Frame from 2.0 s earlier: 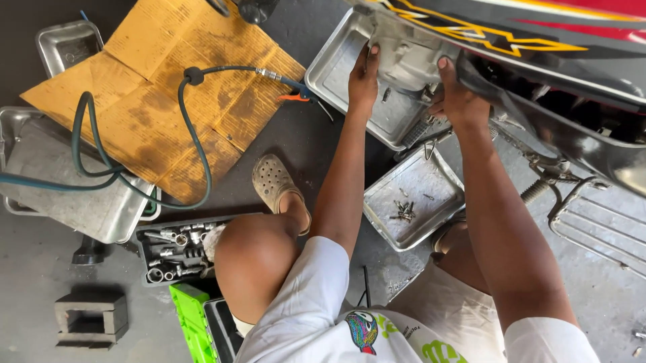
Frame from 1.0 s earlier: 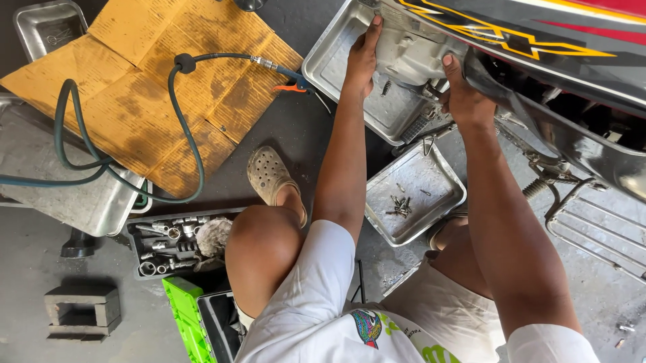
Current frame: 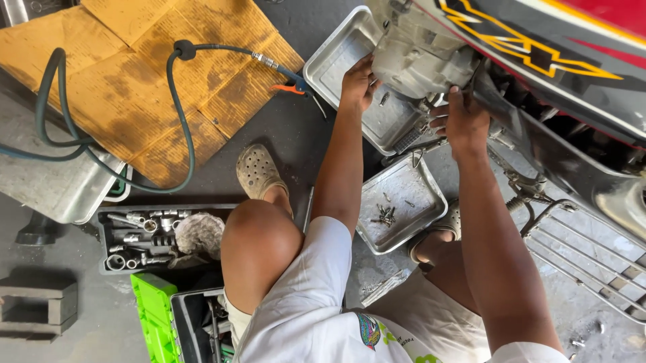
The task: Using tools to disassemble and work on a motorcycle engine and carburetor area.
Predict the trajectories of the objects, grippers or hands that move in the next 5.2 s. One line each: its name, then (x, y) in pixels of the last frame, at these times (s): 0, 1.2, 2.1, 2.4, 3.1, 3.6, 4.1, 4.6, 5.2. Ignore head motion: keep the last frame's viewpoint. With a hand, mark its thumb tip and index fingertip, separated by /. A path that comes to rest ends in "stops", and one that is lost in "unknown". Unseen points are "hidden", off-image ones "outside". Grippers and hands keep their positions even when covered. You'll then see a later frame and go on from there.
left hand: (377, 62)/(376, 53) (352, 50)/(357, 42) (330, 127)/(329, 131) (325, 169)/(321, 169) (326, 230)/(319, 235) (338, 225)/(338, 228) (337, 222)/(334, 224) (334, 220)/(333, 219) (342, 219)/(336, 210)
right hand: (456, 88)/(447, 99) (391, 124)/(410, 104) (378, 153)/(375, 159) (384, 164)/(378, 166) (384, 185)/(380, 192) (372, 134)/(368, 118) (369, 80)/(374, 68) (369, 77)/(373, 72) (407, 79)/(399, 71)

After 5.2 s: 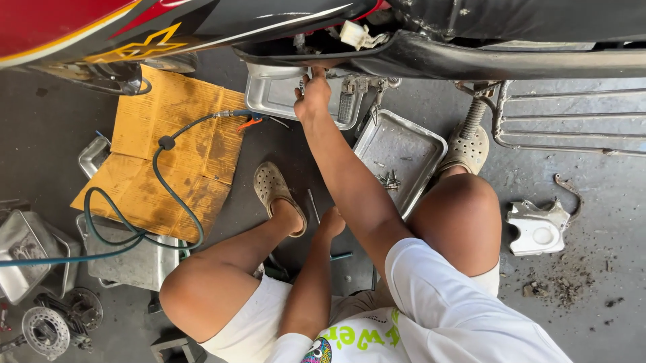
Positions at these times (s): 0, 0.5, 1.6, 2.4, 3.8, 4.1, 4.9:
T-handle socket wrench: (318, 219) (312, 218) (320, 214) (194, 259) (227, 141) (223, 148) (206, 140)
left hand: (349, 211)/(346, 204) (329, 216)/(323, 218) (337, 200)/(337, 197) (264, 250)/(273, 224) (288, 160)/(271, 137) (270, 154)/(257, 129) (242, 151)/(241, 123)
right hand: (319, 64)/(315, 60) (309, 97)/(316, 91) (363, 178)/(370, 175) (271, 124)/(283, 116) (266, 108)/(257, 79) (251, 105)/(263, 102) (250, 106)/(245, 106)

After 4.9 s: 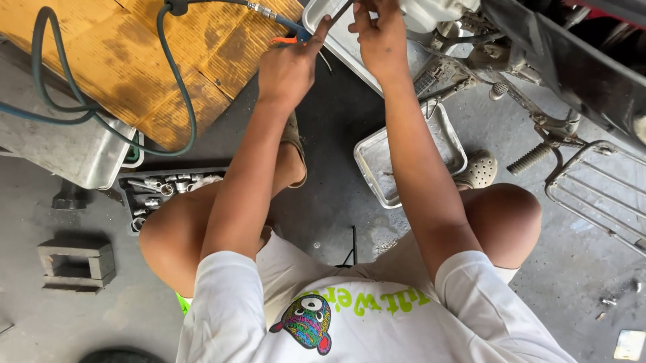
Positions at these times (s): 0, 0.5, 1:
T-handle socket wrench: (338, 16) (346, 29) (330, 37)
left hand: (301, 51)/(327, 19) (330, 58)/(338, 38) (325, 54)/(334, 30)
right hand: (362, 6)/(357, 3) (372, 15)/outside (352, 13)/(350, 10)

